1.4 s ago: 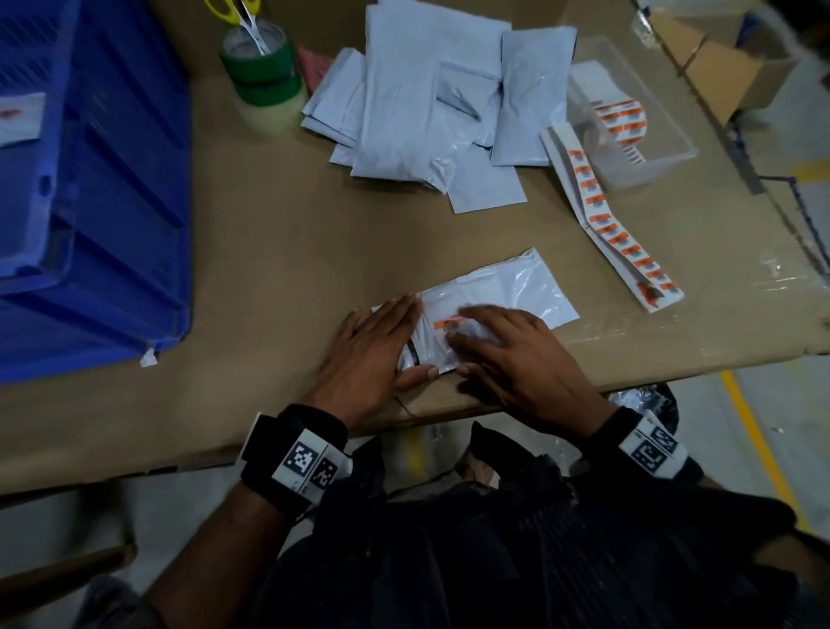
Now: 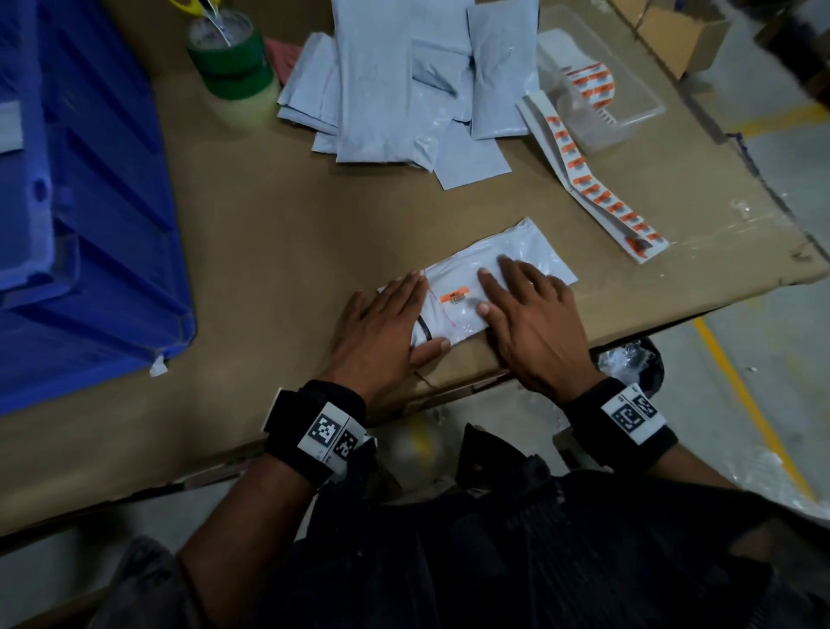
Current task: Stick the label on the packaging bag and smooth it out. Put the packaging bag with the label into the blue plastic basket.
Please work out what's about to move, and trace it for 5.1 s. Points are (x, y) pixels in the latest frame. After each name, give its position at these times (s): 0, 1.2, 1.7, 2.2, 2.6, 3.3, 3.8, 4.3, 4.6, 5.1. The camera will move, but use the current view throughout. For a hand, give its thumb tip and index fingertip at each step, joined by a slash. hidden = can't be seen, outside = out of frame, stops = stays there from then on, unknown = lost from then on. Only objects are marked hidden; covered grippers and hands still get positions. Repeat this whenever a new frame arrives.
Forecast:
white packaging bag with black stripe: (477, 285) (478, 284) (465, 304) (433, 271) outside outside outside outside outside outside
left hand: (447, 335)/(422, 273) (439, 344)/(420, 280) (419, 351)/(398, 279) (269, 282)/(262, 261) outside outside outside outside outside outside
right hand: (486, 301)/(484, 271) (454, 285)/(471, 256) (468, 314)/(461, 254) (419, 277)/(431, 242) (38, 174)/outside outside outside outside outside outside

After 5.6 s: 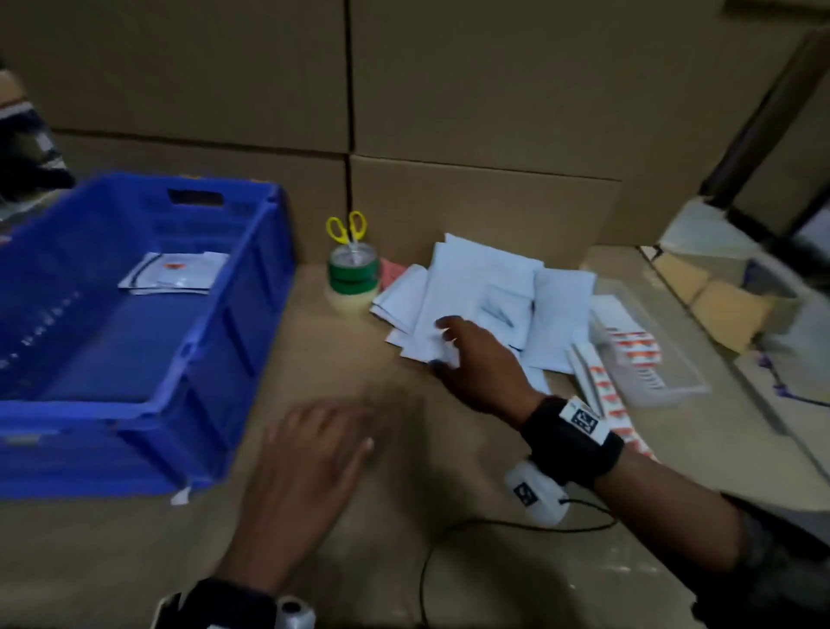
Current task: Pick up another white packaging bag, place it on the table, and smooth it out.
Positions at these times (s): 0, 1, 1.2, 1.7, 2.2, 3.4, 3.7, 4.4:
plain white packaging bag: (444, 296) (447, 285) (460, 281) (554, 332) (493, 535) (508, 537) stops
left hand: (368, 448)/(372, 415) (434, 511)/(410, 443) (434, 510)/(409, 445) (433, 509)/(409, 445) (398, 475)/(404, 454) (483, 567)/(471, 490) (483, 573)/(468, 489) (510, 559)/(517, 506)
right hand: (431, 365)/(439, 325) (441, 275)/(480, 270) (450, 273)/(484, 254) (535, 323)/(538, 280) (498, 571)/(473, 475) (537, 552)/(546, 500) (510, 561)/(521, 508) (543, 563)/(550, 518)

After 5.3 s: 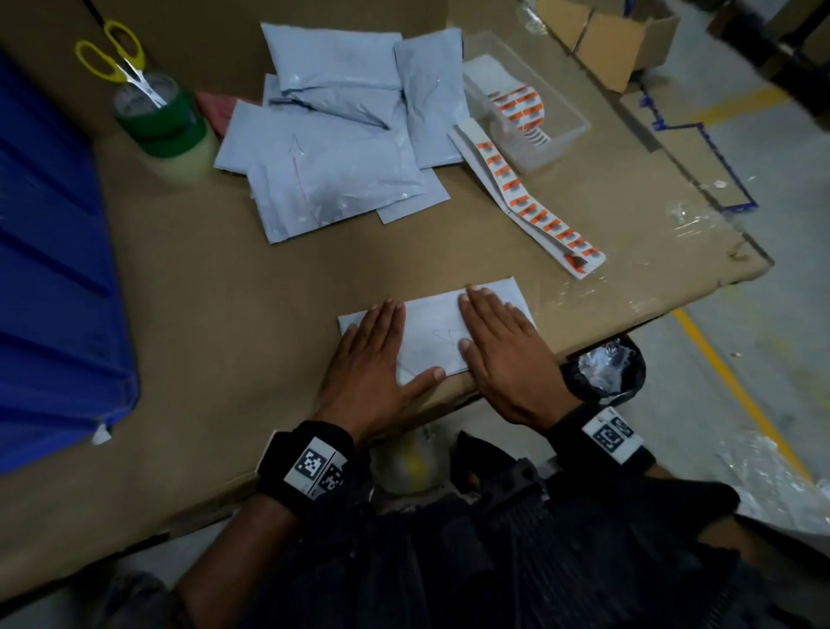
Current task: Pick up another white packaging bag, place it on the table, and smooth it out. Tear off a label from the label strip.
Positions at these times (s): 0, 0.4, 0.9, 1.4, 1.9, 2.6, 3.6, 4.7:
strip of orange labels: (521, 204) (521, 204) (521, 204) (521, 204) (521, 204) (521, 204) (521, 204) (526, 222)
left hand: (440, 367)/(397, 304) (389, 366)/(378, 311) (386, 376)/(366, 313) (404, 377)/(389, 314) (380, 387)/(359, 323) (388, 403)/(350, 324) (404, 376)/(385, 313) (482, 117)/(463, 132)
right hand: (465, 342)/(466, 301) (437, 350)/(439, 306) (457, 352)/(460, 309) (449, 348)/(454, 304) (416, 364)/(405, 322) (430, 356)/(423, 319) (475, 331)/(489, 276) (521, 177)/(506, 156)

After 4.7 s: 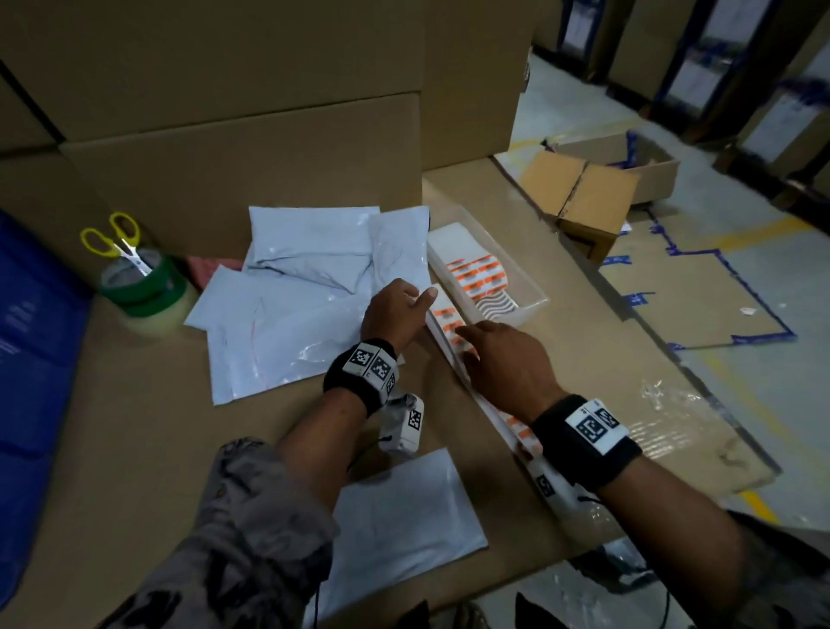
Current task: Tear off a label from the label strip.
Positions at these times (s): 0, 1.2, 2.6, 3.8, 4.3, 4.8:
strip of orange labels: (486, 389) (480, 384) (388, 383) (430, 338) (389, 369) (413, 363)
left hand: (433, 292)/(418, 301) (438, 301)/(441, 291) (371, 318)/(374, 343) (376, 386)/(381, 372) (376, 402)/(387, 391) (364, 382)/(374, 372)
right hand: (468, 354)/(456, 329) (466, 342)/(482, 306) (404, 380)/(402, 344) (419, 391)/(412, 365) (404, 397)/(399, 384) (408, 397)/(413, 385)

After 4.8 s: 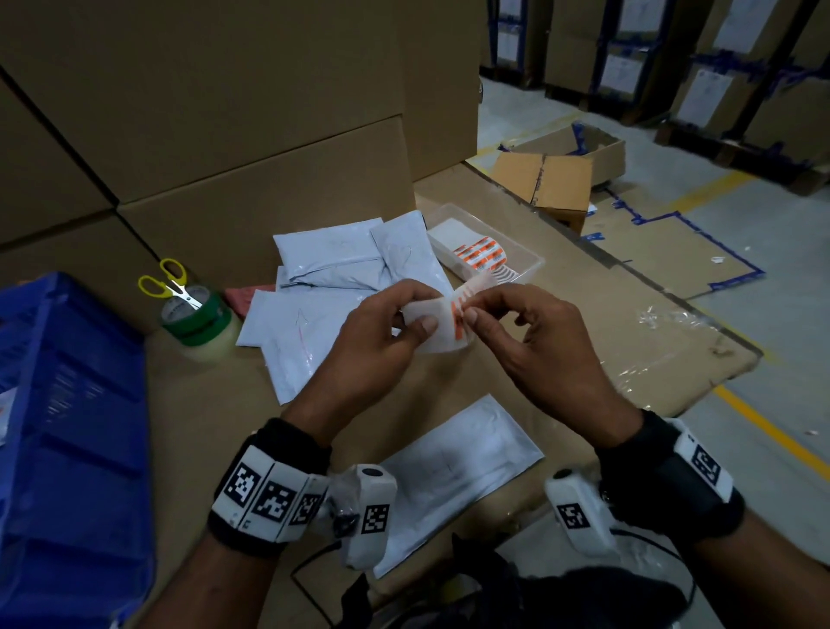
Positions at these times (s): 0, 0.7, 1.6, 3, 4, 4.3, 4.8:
strip of orange labels: (464, 298) (456, 298) (471, 370) (457, 344) (453, 342) (463, 350) (504, 340)
small orange label: hidden hidden (426, 310) (440, 304) (439, 298) (445, 293) (445, 294)
left hand: (435, 314)/(440, 306) (424, 304)/(426, 291) (412, 276)/(394, 255) (440, 289)/(442, 282) (442, 281)/(436, 283) (440, 288)/(437, 292) (439, 287)/(440, 296)
right hand: (470, 318)/(470, 310) (452, 330)/(455, 326) (449, 314)/(447, 302) (456, 303)/(447, 293) (454, 294)/(446, 281) (461, 294)/(454, 282) (489, 278)/(480, 277)

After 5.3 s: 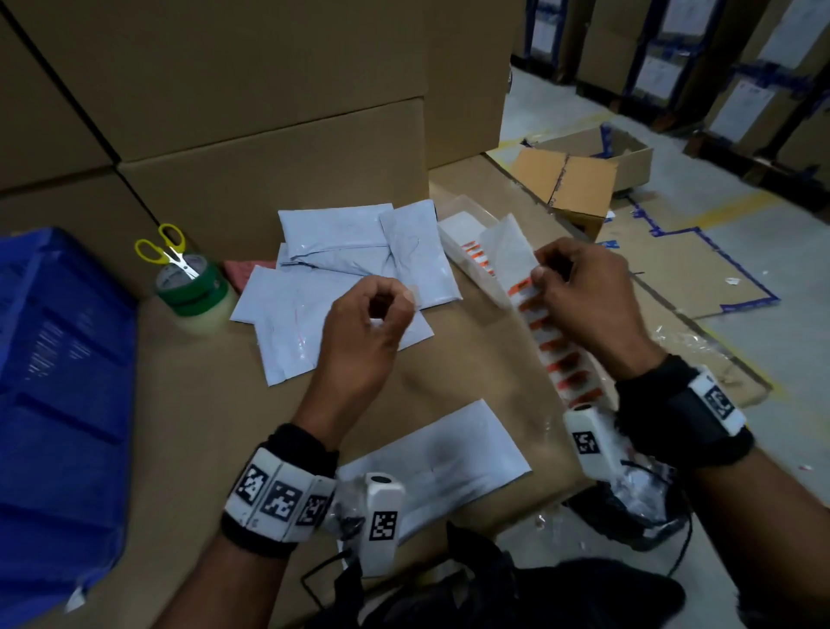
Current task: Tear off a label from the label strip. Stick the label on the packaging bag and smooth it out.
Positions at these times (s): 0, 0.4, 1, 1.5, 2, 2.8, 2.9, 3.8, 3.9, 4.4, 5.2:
plain white packaging bag: (434, 469) (434, 469) (399, 488) (416, 481) (410, 492) (394, 494) (393, 494) (382, 495) stops
strip of orange labels: (547, 331) (609, 368) (601, 376) stops
small orange label: (410, 298) (369, 333) (368, 477) (380, 482) (391, 486) (392, 484) (392, 484) (379, 502) (369, 503) (363, 508) (358, 513)
left hand: (414, 294)/(414, 305) (361, 329)/(364, 339) (364, 483)/(359, 500) (405, 492)/(397, 497) (350, 499)/(351, 484) (363, 543)/(350, 483) (366, 548)/(351, 481) (350, 543)/(340, 489) stops
right hand: (536, 267)/(526, 258) (528, 341)/(512, 312) (450, 474)/(437, 465) (458, 484)/(446, 471) (407, 488)/(440, 499) (394, 480)/(411, 498) (394, 482)/(409, 492) (380, 502)/(393, 509) (369, 507)/(384, 514) (361, 502)/(378, 513) (356, 505)/(384, 515)

